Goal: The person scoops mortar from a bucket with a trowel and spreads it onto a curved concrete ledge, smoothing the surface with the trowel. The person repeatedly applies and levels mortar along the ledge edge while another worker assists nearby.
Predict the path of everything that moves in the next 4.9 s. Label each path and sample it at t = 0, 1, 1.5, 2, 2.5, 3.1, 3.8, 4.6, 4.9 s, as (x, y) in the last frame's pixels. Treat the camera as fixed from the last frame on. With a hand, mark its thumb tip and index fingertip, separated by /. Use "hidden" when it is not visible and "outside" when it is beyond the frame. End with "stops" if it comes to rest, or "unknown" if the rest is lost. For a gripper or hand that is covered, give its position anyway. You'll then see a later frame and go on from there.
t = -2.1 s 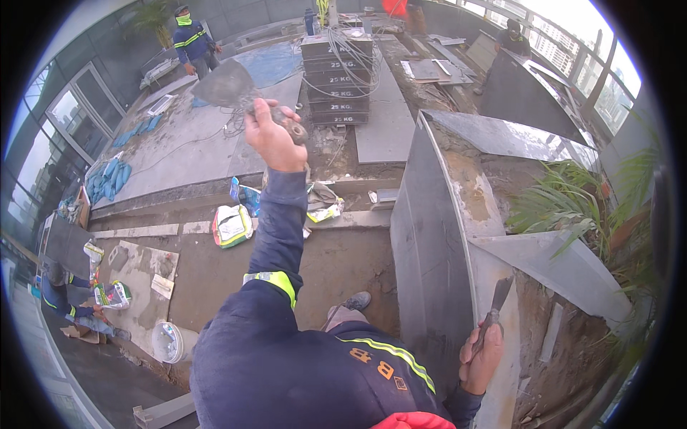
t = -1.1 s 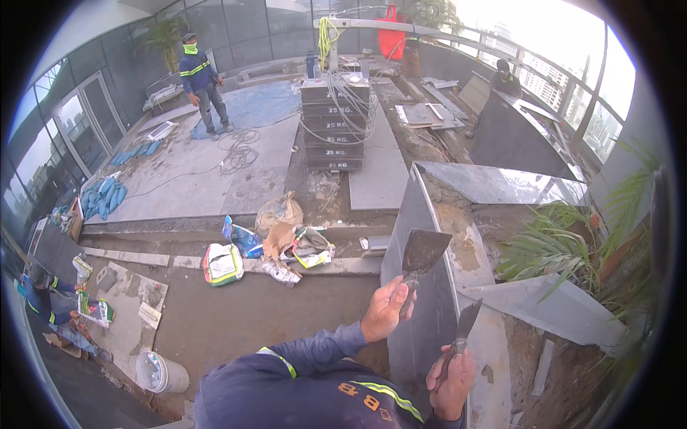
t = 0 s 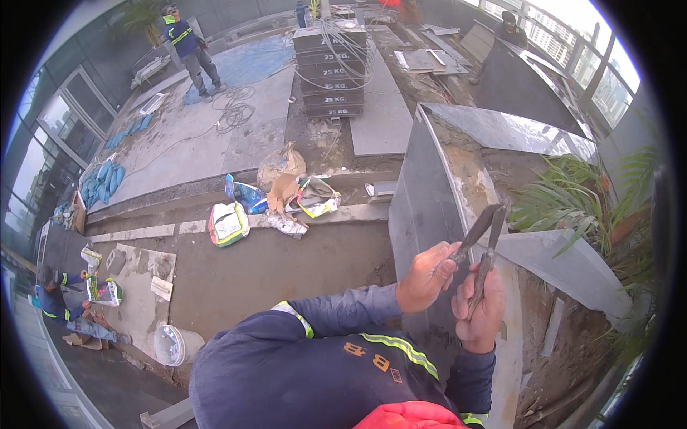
wide-blade metal scraper: (468, 242) (495, 261) (503, 286) (494, 264) (458, 250) (447, 267) (438, 281) (455, 259) (442, 246)
narrow putty knife: (487, 255) (489, 316) (521, 317) (518, 311) (524, 295) (525, 244) (588, 306) (467, 287) (480, 290)
left hand: (448, 255)/(459, 237) (481, 257)/(491, 265) (495, 283)/(499, 287) (479, 280)/(484, 267) (428, 252)/(459, 245) (404, 256)/(443, 259) (409, 287)/(435, 274) (438, 283)/(444, 258) (428, 261)/(439, 248)
right hand: (483, 276)/(460, 274) (499, 328)/(478, 325) (521, 332)/(503, 324) (522, 324)/(503, 318) (536, 303)/(515, 310) (539, 257)/(518, 260) (590, 308)/(582, 302) (456, 298)/(479, 267) (474, 310)/(484, 288)

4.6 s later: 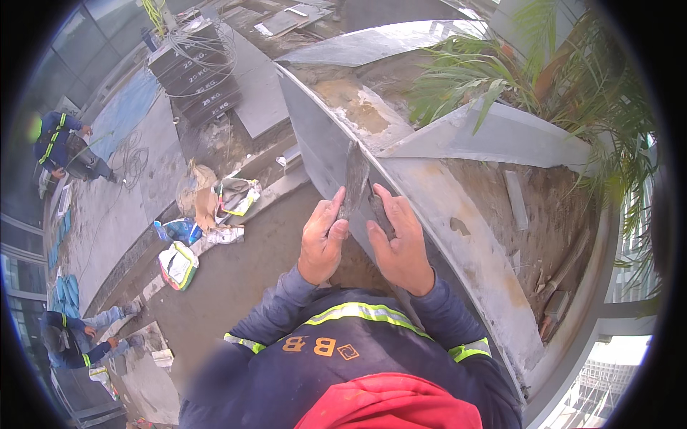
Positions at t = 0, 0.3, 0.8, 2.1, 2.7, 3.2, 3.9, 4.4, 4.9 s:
wide-blade metal scraper: (352, 188) (331, 182) (372, 181) (412, 196) (452, 228) (457, 215) (453, 219) (385, 174) (299, 137)
narrow putty knife: (377, 209) (390, 206) (372, 229) (431, 216) (473, 200) (468, 237) (449, 252) (524, 315) (529, 411)
left hand: (346, 220)/(342, 192) (320, 204)/(333, 185) (350, 214)/(366, 213) (395, 236)/(402, 205) (426, 248)/(437, 224) (434, 245)/(445, 218) (435, 244)/(445, 224) (382, 196)/(377, 196) (301, 143)/(303, 151)
right hand: (373, 225)/(378, 183) (396, 229)/(393, 201) (400, 243)/(383, 255) (419, 237)/(437, 207) (455, 241)/(475, 216) (457, 243)/(474, 224) (442, 273)/(469, 253) (518, 334)/(523, 327) (525, 409)/(526, 412)

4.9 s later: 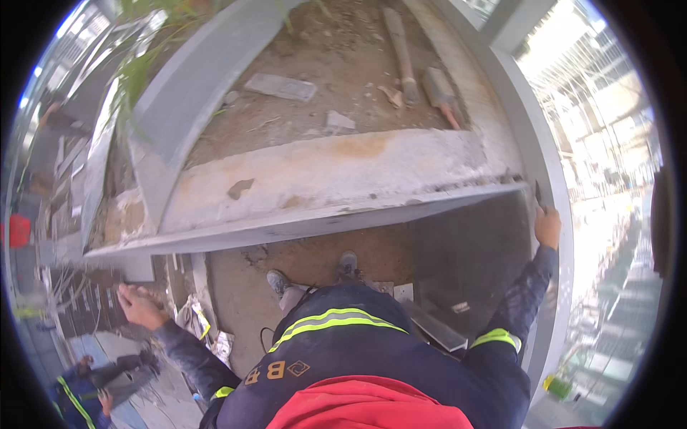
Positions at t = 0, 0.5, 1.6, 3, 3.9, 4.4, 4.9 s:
wide-blade metal scraper: (116, 283) (139, 328) (98, 285) (349, 181) (175, 279) (186, 270) (281, 268)
narrow putty knife: (539, 199) (206, 221) (115, 277) (377, 199) (179, 273) (263, 226) (544, 237)
left hand: (120, 285)/(128, 284) (151, 335)/(143, 331) (85, 355)/(90, 345) (355, 213)/(357, 200) (195, 295)/(193, 282) (208, 285)/(215, 290) (278, 285)/(273, 288)
right hand: (533, 203)/(537, 202) (226, 228)/(224, 213) (123, 298)/(113, 267) (367, 220)/(365, 203) (198, 295)/(187, 274) (289, 261)/(285, 232) (544, 252)/(551, 243)

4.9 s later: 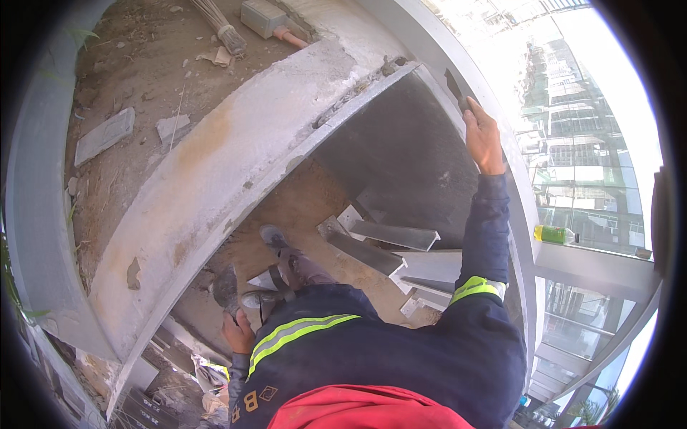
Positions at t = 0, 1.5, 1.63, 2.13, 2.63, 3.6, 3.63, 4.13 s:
wide-blade metal scraper: (228, 295) (241, 291) (241, 289) (251, 286) (243, 288) (247, 288) (246, 288) (250, 282)
narrow putty knife: (459, 97) (429, 69) (429, 67) (424, 68) (430, 76) (427, 70) (429, 68) (456, 112)
left hand: (238, 312)/(238, 316) (247, 298)/(249, 304) (248, 298)/(249, 304) (252, 294)/(253, 300) (248, 297)/(249, 303) (253, 299)/(254, 303) (253, 299)/(253, 303) (258, 297)/(247, 296)
right hand: (469, 113)/(471, 98) (442, 74)/(441, 68) (442, 69)/(441, 65) (445, 70)/(440, 69) (448, 89)/(441, 78) (443, 78)/(435, 74) (446, 78)/(439, 73) (463, 116)/(465, 100)

